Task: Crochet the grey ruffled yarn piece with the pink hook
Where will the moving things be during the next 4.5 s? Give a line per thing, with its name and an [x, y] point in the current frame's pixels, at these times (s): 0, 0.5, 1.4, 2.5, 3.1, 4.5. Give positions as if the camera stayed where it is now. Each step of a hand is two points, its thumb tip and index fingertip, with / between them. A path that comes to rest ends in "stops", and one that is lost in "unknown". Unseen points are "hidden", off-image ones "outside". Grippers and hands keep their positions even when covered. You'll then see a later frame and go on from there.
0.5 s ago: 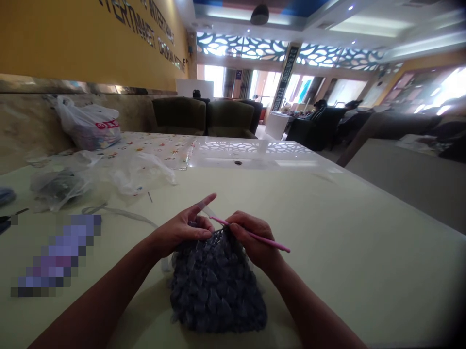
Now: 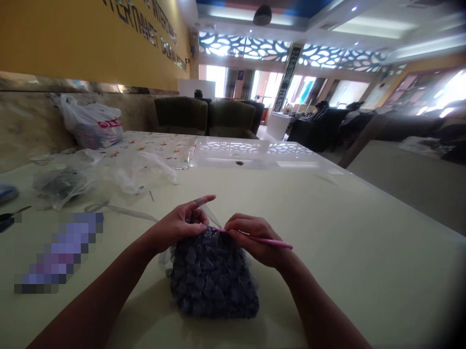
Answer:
pink crochet hook: [255, 238] [242, 254] [249, 249] [255, 240] stops
grey ruffled crochet piece: [213, 275] [218, 287] [219, 289] [208, 282] [210, 283] [209, 287]
left hand: [209, 228]/[214, 196] [215, 237]/[223, 207] [217, 230]/[222, 201] [206, 234]/[222, 214] [207, 236]/[224, 215] [211, 228]/[219, 200]
right hand: [231, 232]/[227, 241] [224, 237]/[226, 244] [226, 233]/[228, 240] [230, 232]/[236, 245] [234, 230]/[241, 244] [232, 232]/[227, 240]

